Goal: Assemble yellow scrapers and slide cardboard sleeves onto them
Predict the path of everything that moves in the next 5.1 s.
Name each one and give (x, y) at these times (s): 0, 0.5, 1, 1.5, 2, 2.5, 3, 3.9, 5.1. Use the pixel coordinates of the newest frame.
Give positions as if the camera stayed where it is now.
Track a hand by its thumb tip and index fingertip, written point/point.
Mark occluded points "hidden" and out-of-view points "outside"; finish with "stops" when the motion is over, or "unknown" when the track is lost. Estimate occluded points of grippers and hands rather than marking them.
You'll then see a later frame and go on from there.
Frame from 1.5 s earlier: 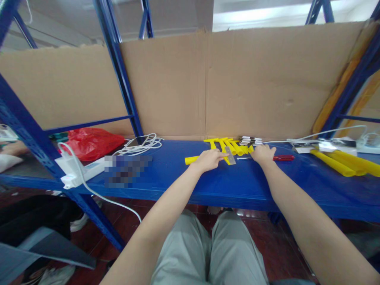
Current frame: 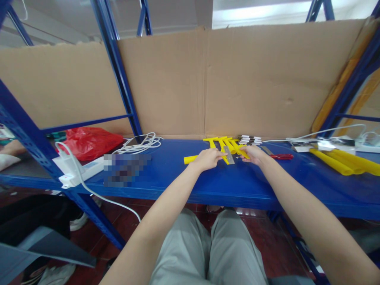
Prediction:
small yellow clamp plate: (245, 154) (238, 149) (228, 153) (227, 157) (228, 158) (228, 157) (232, 160) (227, 156) (227, 158)
left hand: (220, 157)/(226, 154) (220, 158)/(226, 153) (222, 159)/(223, 145) (222, 159)/(226, 146) (222, 160)/(227, 152) (220, 158)/(225, 153) (225, 160)/(231, 154) (220, 157)/(225, 150) (221, 159)/(226, 153)
right hand: (238, 149)/(237, 147) (235, 144)/(236, 144) (223, 148)/(233, 150) (223, 150)/(231, 152) (222, 151)/(232, 152) (228, 150)/(231, 149) (227, 150)/(232, 150) (257, 149)/(253, 146) (259, 152)/(255, 150)

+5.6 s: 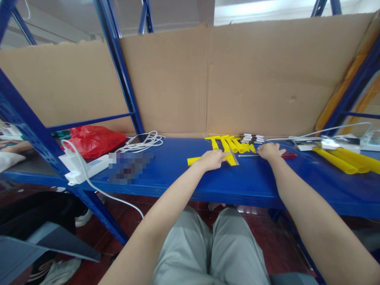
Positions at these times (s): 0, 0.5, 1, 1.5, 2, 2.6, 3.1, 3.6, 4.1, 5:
yellow scraper with metal blade: (217, 159) (218, 158) (218, 159) (218, 159) (218, 160) (217, 157) (216, 156) (215, 153) (210, 136) (206, 162)
small yellow clamp plate: (230, 159) (231, 160) (232, 161) (232, 161) (232, 162) (230, 157) (229, 155) (229, 148) hidden hidden
left hand: (224, 159)/(230, 154) (224, 160)/(231, 156) (225, 161)/(231, 158) (225, 161)/(232, 158) (225, 161)/(231, 157) (223, 157)/(230, 152) (222, 157)/(226, 146) (221, 153)/(226, 142) (214, 135)/(218, 131) (217, 150)/(217, 148)

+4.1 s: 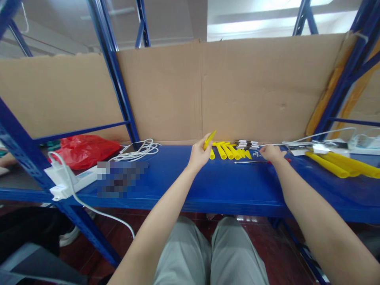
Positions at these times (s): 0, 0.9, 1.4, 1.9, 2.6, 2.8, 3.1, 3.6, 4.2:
yellow scraper with metal blade: (206, 143) (203, 170) (206, 172) stops
left hand: (210, 142)/(213, 138) (213, 157)/(213, 155) (218, 163)/(220, 163) (218, 163)/(217, 163) (219, 162)/(218, 162) (220, 161)/(219, 161) stops
right hand: (260, 153)/(259, 154) (260, 154)/(258, 157) (258, 154)/(257, 153) (253, 153)/(253, 152) (222, 156)/(223, 160) (221, 156)/(222, 159) (221, 156)/(222, 158) (220, 156)/(222, 156) (219, 156)/(223, 160)

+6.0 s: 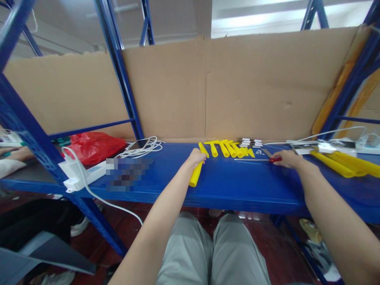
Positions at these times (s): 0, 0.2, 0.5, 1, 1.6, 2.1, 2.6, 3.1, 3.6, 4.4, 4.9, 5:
red-handled screwdriver: hidden (271, 159) (256, 155) (253, 153) (253, 153) (253, 153) (252, 153) (249, 154) (246, 156) stops

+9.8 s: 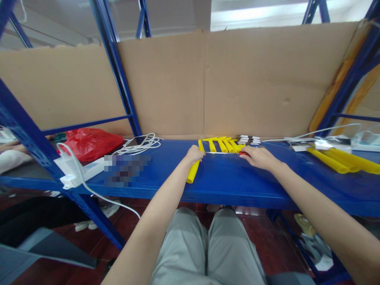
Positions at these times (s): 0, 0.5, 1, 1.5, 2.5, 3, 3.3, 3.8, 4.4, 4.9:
yellow scraper with metal blade: (195, 164) (196, 164) (196, 164) (199, 160) (201, 155) stops
red-handled screwdriver: (243, 154) (243, 154) (243, 155) (245, 153) (249, 156) (249, 156) (249, 156) (249, 160) stops
left hand: (203, 156)/(203, 156) (203, 155)/(204, 156) (203, 155)/(205, 156) (207, 151)/(209, 150) (206, 154)/(214, 148) (206, 153)/(211, 146) (206, 154)/(212, 148) stops
right hand: (240, 154)/(241, 154) (242, 155)/(243, 155) (241, 155)/(242, 155) (244, 154)/(244, 154) (246, 156)/(245, 158) (246, 156)/(245, 157) (248, 157)/(248, 156) (266, 149)/(264, 151) (257, 150)/(254, 151) (254, 150)/(253, 152)

